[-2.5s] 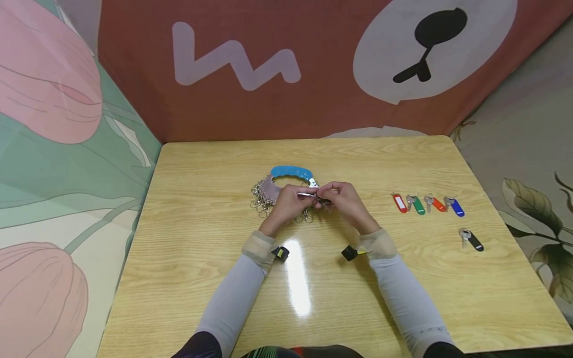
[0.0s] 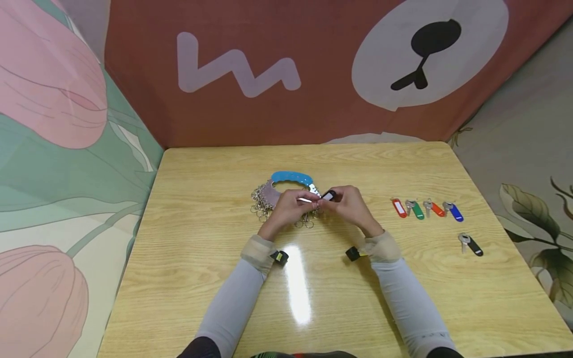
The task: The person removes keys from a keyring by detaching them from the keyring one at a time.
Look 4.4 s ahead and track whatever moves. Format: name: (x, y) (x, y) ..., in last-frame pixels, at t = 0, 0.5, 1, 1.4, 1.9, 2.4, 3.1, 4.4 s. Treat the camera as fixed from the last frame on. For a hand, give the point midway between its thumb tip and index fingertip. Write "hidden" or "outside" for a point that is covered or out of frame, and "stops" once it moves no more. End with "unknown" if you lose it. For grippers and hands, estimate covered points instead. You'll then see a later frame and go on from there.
key with black tag: (327, 197) (327, 197) (326, 197) (327, 196) (327, 197) (327, 197) (329, 202) (322, 208)

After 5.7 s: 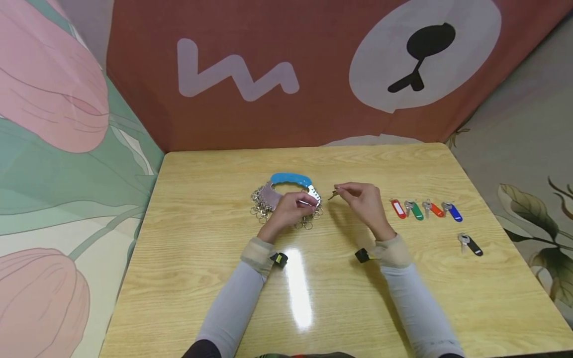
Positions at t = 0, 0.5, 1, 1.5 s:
key with black tag: (336, 194) (368, 200) (414, 216) (440, 235)
right hand: (339, 189) (374, 193) (416, 208) (443, 224)

